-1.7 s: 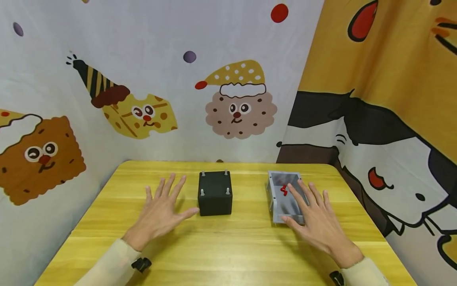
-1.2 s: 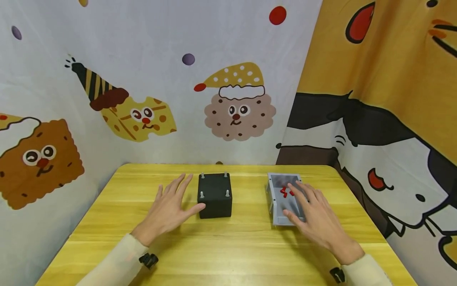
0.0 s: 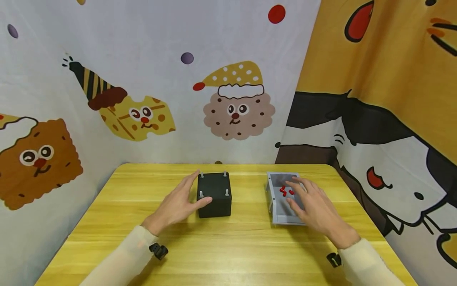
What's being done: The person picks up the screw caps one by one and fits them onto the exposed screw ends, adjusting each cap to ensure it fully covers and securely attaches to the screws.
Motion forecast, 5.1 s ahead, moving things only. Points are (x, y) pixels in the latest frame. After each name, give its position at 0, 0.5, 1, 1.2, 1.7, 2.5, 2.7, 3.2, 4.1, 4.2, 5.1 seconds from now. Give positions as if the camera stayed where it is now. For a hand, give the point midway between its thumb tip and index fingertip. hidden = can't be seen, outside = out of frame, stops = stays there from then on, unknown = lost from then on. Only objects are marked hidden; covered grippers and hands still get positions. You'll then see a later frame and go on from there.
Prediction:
small red screw cap: hidden hidden hidden hidden hidden hidden hidden hidden (279, 185) (278, 183) (260, 174)
right hand: (288, 192) (289, 192) (288, 196) (286, 196) (285, 193) (284, 195) (283, 195) (284, 196) (280, 187) (280, 185) (262, 176)

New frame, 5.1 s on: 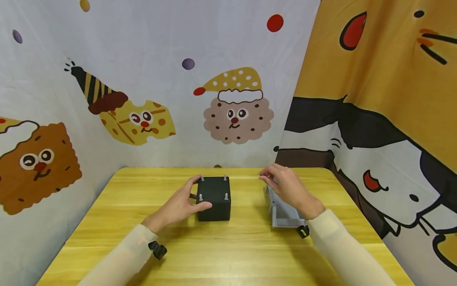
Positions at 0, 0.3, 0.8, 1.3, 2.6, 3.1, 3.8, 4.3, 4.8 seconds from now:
small red screw cap: (260, 176) (255, 174) (245, 173) (236, 173) (226, 174) stops
right hand: (262, 179) (255, 176) (245, 175) (236, 175) (225, 175) stops

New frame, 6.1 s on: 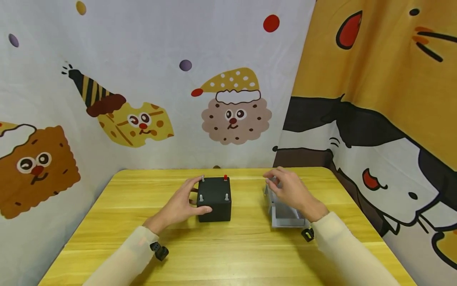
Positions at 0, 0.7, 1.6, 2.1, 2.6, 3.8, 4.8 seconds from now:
right hand: (266, 181) (281, 189) (281, 194) (281, 196) (282, 195) (282, 196) (277, 190)

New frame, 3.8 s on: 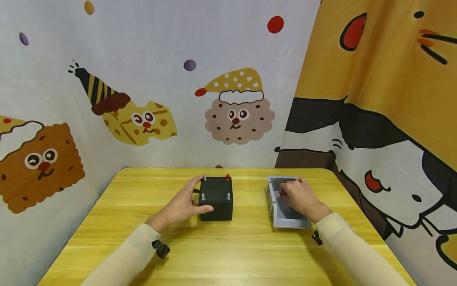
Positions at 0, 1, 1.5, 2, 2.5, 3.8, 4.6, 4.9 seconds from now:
small red screw cap: (281, 194) (276, 190) (272, 187) (266, 186) (257, 188) (229, 191) stops
right hand: (284, 197) (279, 190) (274, 188) (268, 190) (257, 190) (231, 193) (229, 196) (229, 197)

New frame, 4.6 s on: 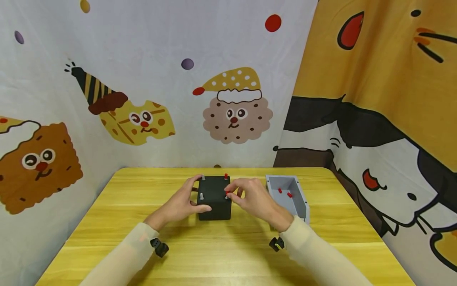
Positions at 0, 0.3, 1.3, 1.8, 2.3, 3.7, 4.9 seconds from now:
right hand: (227, 195) (227, 196) (227, 197) (227, 197) (227, 196) (250, 189) (282, 185)

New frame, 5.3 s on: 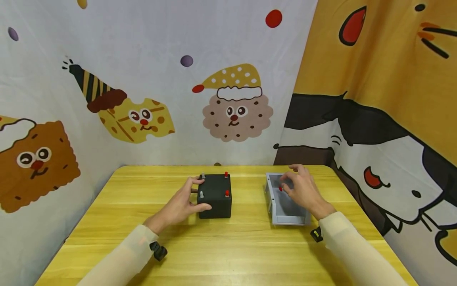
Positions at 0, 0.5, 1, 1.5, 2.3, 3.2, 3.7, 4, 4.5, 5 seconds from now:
small red screw cap: (281, 189) (281, 189) (281, 189) (281, 189) (280, 188) (280, 185) (279, 181) (277, 181) (270, 180) (264, 180)
right hand: (284, 184) (283, 189) (284, 194) (284, 194) (283, 192) (283, 189) (283, 185) (281, 184) (273, 184) (266, 182)

